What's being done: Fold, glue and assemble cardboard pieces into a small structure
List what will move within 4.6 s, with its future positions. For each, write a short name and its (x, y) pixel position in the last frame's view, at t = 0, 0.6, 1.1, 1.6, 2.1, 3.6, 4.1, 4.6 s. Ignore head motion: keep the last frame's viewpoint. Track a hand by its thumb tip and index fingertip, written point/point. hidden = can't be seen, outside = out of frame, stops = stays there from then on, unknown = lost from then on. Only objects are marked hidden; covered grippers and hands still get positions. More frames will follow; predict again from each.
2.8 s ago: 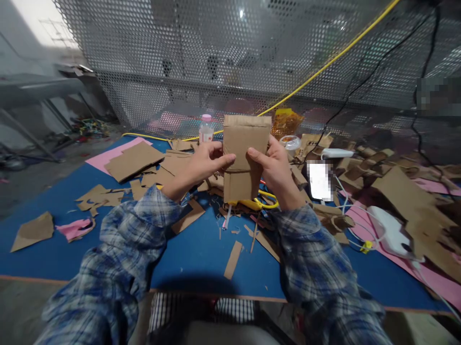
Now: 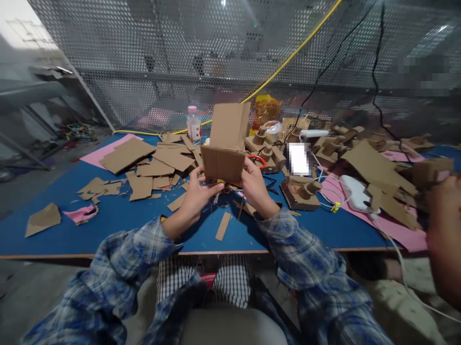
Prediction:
long creased cardboard sheet: (226, 146) (239, 167) (237, 179) (234, 181) (221, 190) (227, 187) (219, 198) (219, 207)
L-shaped cardboard piece: (178, 202) (184, 196) (187, 193) (215, 184) (209, 193) (194, 202) (193, 200) (193, 198)
left hand: (224, 182)/(210, 167) (208, 201)/(218, 194) (186, 196)/(184, 194) (210, 190)/(209, 194) (204, 200)/(201, 206) (196, 193)/(194, 184) unknown
right hand: (234, 162)/(230, 157) (234, 178)/(235, 171) (234, 192)/(234, 186) (231, 196)/(226, 182) (224, 206)/(216, 190) (223, 204)/(221, 193) (219, 206)/(219, 200) (220, 205)/(226, 209)

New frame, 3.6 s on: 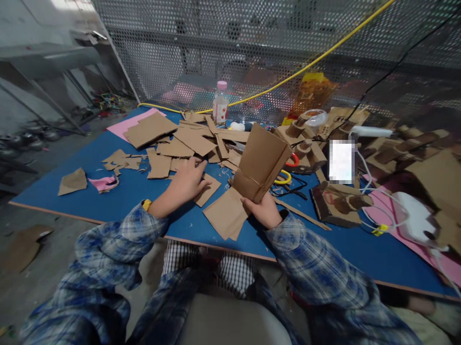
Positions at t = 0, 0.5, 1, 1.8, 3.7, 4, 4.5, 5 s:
long creased cardboard sheet: (249, 180) (238, 191) (235, 201) (228, 238) (229, 273) (235, 217) (242, 253) (247, 219)
right hand: (241, 199)/(240, 186) (236, 199)/(237, 193) (237, 199)/(243, 205) (254, 184)/(250, 186) (234, 239)/(233, 245) (234, 235)/(235, 238) (240, 238)/(241, 237) (240, 231)/(239, 233)

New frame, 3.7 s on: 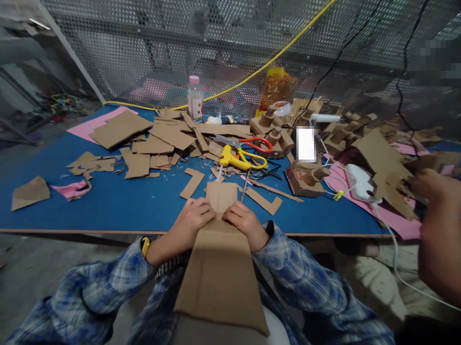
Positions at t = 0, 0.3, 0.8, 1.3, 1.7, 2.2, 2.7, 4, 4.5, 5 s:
long creased cardboard sheet: (221, 254) (221, 203) (231, 234) (232, 203) (227, 216) (228, 199) (227, 182) (223, 166) (223, 167) (231, 141)
left hand: (215, 220)/(214, 223) (213, 218)/(215, 218) (207, 218)/(209, 217) (209, 215)/(212, 217) (208, 218)/(211, 219) (208, 214)/(212, 212) (213, 214)/(209, 212) unknown
right hand: (222, 222)/(222, 228) (222, 220)/(223, 222) (227, 221)/(229, 220) (227, 214)/(227, 217) (230, 218)/(230, 223) (231, 214)/(228, 217) (226, 217)/(222, 210) (226, 191)/(229, 186) unknown

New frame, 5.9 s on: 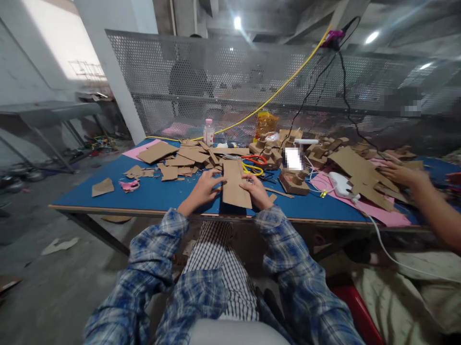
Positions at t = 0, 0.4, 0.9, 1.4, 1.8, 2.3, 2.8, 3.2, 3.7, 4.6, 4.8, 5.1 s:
long creased cardboard sheet: (235, 184) (228, 194) (229, 193) (229, 190) (229, 191) (229, 192) (230, 194) (230, 194) (230, 187) (229, 188) (230, 184) (231, 185)
left hand: (220, 189)/(228, 179) (217, 206)/(223, 203) (219, 214)/(224, 209) (218, 211)/(224, 208) (222, 212)/(226, 210) (219, 211)/(224, 209) (223, 210)/(225, 209) (223, 210)/(227, 209) (225, 205)/(221, 205) (222, 208)/(225, 193) (225, 199)/(219, 178) (226, 203)/(228, 182)
right hand: (239, 185)/(241, 178) (240, 217)/(234, 207) (236, 213)/(233, 211) (236, 207)/(234, 209) (232, 208)/(232, 212) (235, 207)/(236, 209) (231, 206)/(233, 210) (234, 205)/(232, 210) (231, 205)/(230, 201) (239, 207)/(234, 203) (236, 201)/(239, 193) (236, 200)/(240, 195)

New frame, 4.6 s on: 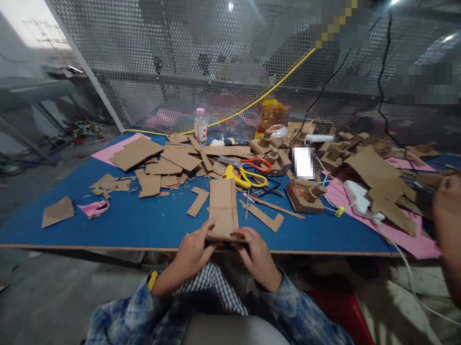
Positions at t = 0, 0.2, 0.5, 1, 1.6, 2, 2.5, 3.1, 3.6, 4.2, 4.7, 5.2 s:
long creased cardboard sheet: (224, 213) (226, 209) (227, 209) (232, 195) (232, 131) (233, 136) (238, 153) (233, 155) (234, 145) (232, 145) (232, 145) (228, 146)
left hand: (215, 242)/(219, 219) (219, 231)/(211, 203) (220, 235)/(222, 211) (226, 215)/(235, 201) (230, 144)/(235, 113) (232, 137)/(231, 139) (232, 138)/(238, 139) (231, 141)/(232, 145) (218, 132)/(215, 142) (215, 128)/(213, 137) (216, 128)/(214, 136) (218, 131)/(219, 133)
right hand: (237, 243)/(231, 236) (233, 231)/(237, 219) (233, 232)/(238, 222) (234, 214)/(241, 189) (229, 137)/(230, 144) (232, 134)/(234, 136) (235, 134)/(231, 130) (233, 137)/(229, 140) (269, 136)/(272, 139) (298, 150)/(302, 149) (304, 149)/(308, 149) (287, 137)/(302, 129)

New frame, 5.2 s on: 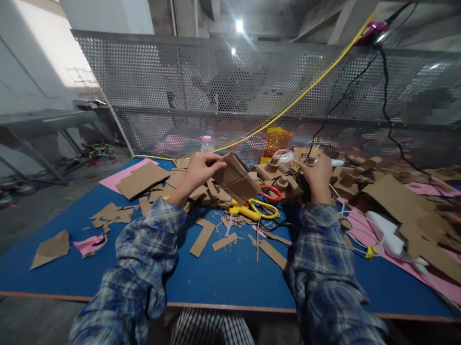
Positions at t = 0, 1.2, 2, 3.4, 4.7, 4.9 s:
long creased cardboard sheet: (236, 178) (249, 208) (259, 236) (254, 242) (243, 187) (243, 185)
left hand: (226, 164)/(227, 165) (229, 174)/(235, 172) (237, 186)/(231, 181) (238, 180)/(231, 178) (232, 169)/(233, 176) (232, 171)/(233, 175)
right hand: (297, 165)/(312, 156) (239, 168)/(241, 174) (235, 175)/(241, 182) (234, 175)/(240, 181) (237, 171)/(238, 164) (238, 169)/(239, 165)

